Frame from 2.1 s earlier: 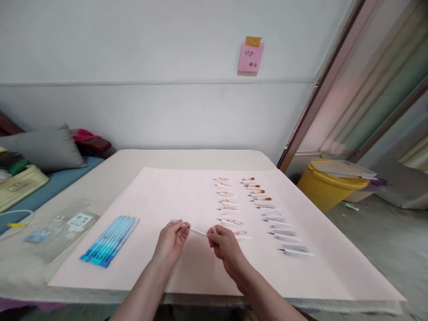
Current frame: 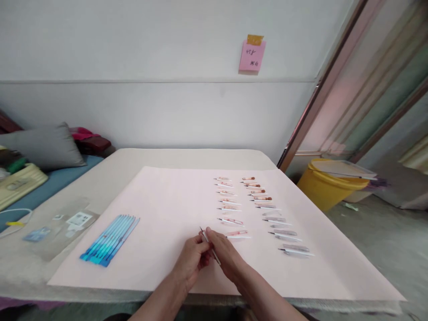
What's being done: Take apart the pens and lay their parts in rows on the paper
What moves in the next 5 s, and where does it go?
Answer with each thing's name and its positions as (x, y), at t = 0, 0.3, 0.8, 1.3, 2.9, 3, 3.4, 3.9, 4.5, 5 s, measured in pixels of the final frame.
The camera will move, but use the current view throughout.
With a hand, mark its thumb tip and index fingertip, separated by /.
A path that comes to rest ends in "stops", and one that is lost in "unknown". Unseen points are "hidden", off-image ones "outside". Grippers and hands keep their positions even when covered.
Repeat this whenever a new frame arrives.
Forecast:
pink pen barrel: (209, 244) (198, 233) (205, 234) (234, 241) (244, 245) stops
white pen refill: (210, 245) (196, 234) (203, 235) (230, 247) (247, 253) stops
blue pen rear barrel: hidden hidden hidden hidden hidden hidden hidden hidden (202, 252) (197, 234)
left hand: (214, 241)/(212, 242) (201, 231)/(199, 232) (208, 233)/(206, 235) (184, 230)/(183, 230) (105, 212)/(104, 210) (118, 218)/(116, 219) (128, 233)/(127, 232) (143, 232)/(138, 231) (193, 224)/(193, 220) (192, 218)/(192, 219)
right hand: (210, 228)/(205, 244) (203, 235)/(203, 230) (207, 238)/(208, 232) (238, 250)/(236, 240) (219, 261)/(213, 262) (215, 260)/(210, 261) (211, 255)/(208, 258) (200, 254)/(195, 256) (198, 231)/(191, 241) (198, 236)/(197, 244)

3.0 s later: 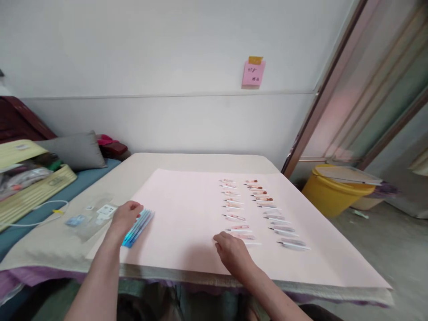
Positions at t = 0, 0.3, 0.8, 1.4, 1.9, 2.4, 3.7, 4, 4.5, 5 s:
light blue pen front barrel: hidden hidden hidden (199, 208) (199, 212) (201, 211) (187, 206) (171, 205) (187, 210) (181, 207)
blue pen rear barrel: hidden hidden hidden (210, 235) (206, 223) (207, 222) (208, 226) (208, 225) (210, 223) (207, 226)
left hand: (143, 207)/(141, 208) (148, 222)/(148, 220) (160, 222)/(156, 220) (203, 213)/(203, 211) (202, 210)/(202, 211) (202, 211)/(202, 207) (190, 206)/(188, 207) (176, 205)/(175, 205) (190, 209)/(189, 209) (183, 206)/(182, 206)
right hand: (221, 244)/(217, 245) (218, 241)/(215, 244) (209, 240)/(204, 241) (207, 219)/(201, 227) (207, 224)/(206, 230) (208, 224)/(206, 230) (206, 225)/(201, 223) (208, 224)/(202, 222) (209, 222)/(203, 220) (207, 226)/(201, 223)

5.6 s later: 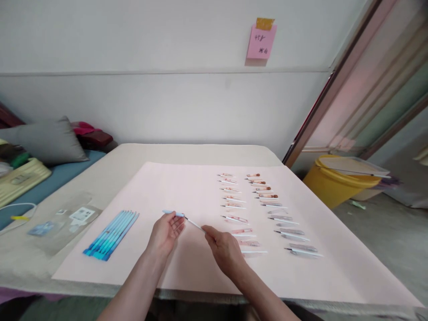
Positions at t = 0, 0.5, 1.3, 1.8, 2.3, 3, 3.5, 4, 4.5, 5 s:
light blue pen front barrel: (174, 213) (182, 219) (177, 219) (177, 217) (178, 218) (183, 220) (178, 218) (172, 216) (178, 215) (187, 217)
left hand: (177, 213)/(177, 213) (184, 218)/(185, 218) (180, 217)/(180, 217) (179, 215)/(179, 216) (179, 215)/(179, 216) (188, 219)/(187, 220) (182, 217)/(179, 216) (177, 214)/(175, 214) (182, 214)/(182, 213) (191, 217)/(190, 216)
right hand: (208, 235)/(201, 229) (216, 240)/(203, 227) (218, 242)/(205, 229) (218, 240)/(205, 228) (219, 242)/(205, 229) (219, 242)/(205, 229) (220, 241)/(206, 228) (221, 237)/(209, 229) (220, 232)/(212, 224) (218, 230)/(211, 223)

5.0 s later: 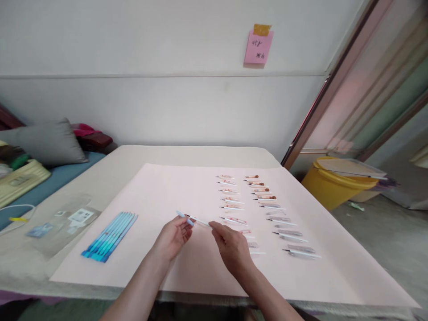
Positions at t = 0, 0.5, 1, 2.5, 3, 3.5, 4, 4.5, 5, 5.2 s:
light blue pen front barrel: (185, 218) (200, 227) (192, 225) (195, 224) (189, 218) (199, 180) (197, 175) stops
blue pen rear barrel: hidden hidden (222, 237) (206, 230) (199, 222) (205, 180) (202, 173) stops
white pen refill: (199, 222) (198, 224) (190, 222) (195, 224) (187, 220) (198, 182) (197, 176) stops
left hand: (189, 218)/(189, 217) (204, 226)/(204, 225) (196, 221)/(195, 222) (203, 225)/(201, 226) (195, 217)/(194, 218) (189, 209)/(188, 211) (186, 205)/(185, 205) (184, 205)/(183, 206) (170, 206)/(170, 207) (148, 206)/(148, 207)
right hand: (216, 231)/(209, 224) (212, 233)/(206, 236) (216, 225)/(210, 224) (205, 232)/(206, 228) (196, 223)/(199, 219) (203, 180)/(205, 178) (201, 174)/(201, 172) (200, 197)/(198, 197) (190, 238)/(188, 243) (194, 241)/(192, 246)

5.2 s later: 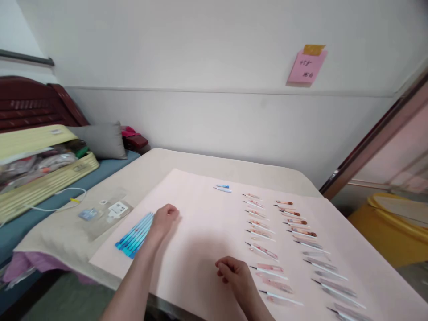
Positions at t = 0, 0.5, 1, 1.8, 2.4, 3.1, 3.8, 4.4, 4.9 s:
light blue pen front barrel: hidden hidden hidden (220, 234) (219, 235) (217, 234) (204, 230) (212, 235) (201, 227)
blue pen rear barrel: hidden hidden hidden (229, 256) (228, 256) (226, 256) (227, 257) (245, 254) (256, 250)
white pen refill: hidden hidden hidden hidden hidden hidden (214, 241) (228, 249) (231, 243)
left hand: (177, 213)/(177, 214) (158, 225)/(157, 224) (167, 223)/(164, 226) (222, 233)/(222, 230) (222, 233)/(220, 231) (221, 231)/(218, 229) (204, 222)/(204, 225) (213, 227)/(211, 230) (202, 222)/(200, 223)
right hand: (218, 263)/(216, 268) (224, 262)/(220, 268) (222, 263)/(219, 270) (228, 251)/(225, 263) (227, 256)/(224, 265) (226, 261)/(223, 268) (226, 258)/(224, 270) (239, 259)/(239, 262) (249, 257)/(249, 259)

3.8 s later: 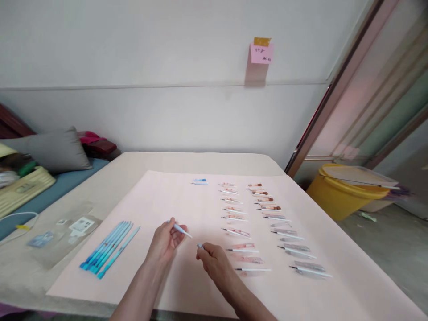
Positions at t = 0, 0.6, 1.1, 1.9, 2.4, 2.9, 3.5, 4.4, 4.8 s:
light blue pen front barrel: (177, 227) (185, 230) (175, 224) (180, 226) (178, 228) (177, 227) (179, 230) (176, 227) (184, 230)
blue pen rear barrel: (201, 247) (216, 240) (225, 234) (221, 236) (218, 242) (220, 239) (215, 247) (221, 238) (222, 237)
white pen refill: (189, 235) (200, 239) (201, 233) (201, 236) (199, 238) (199, 238) (197, 240) (200, 236) (201, 233)
left hand: (177, 219)/(177, 222) (186, 222)/(185, 225) (175, 219)/(173, 221) (181, 221)/(180, 223) (180, 223)/(179, 224) (179, 222)/(178, 223) (181, 222)/(181, 225) (179, 222)/(178, 223) (187, 225)/(187, 227)
right hand: (200, 248)/(198, 260) (210, 246)/(209, 249) (219, 241)/(218, 243) (216, 244)/(216, 246) (212, 243)/(213, 247) (214, 242)/(213, 246) (211, 246)/(210, 250) (214, 239)/(215, 244) (215, 236)/(214, 241)

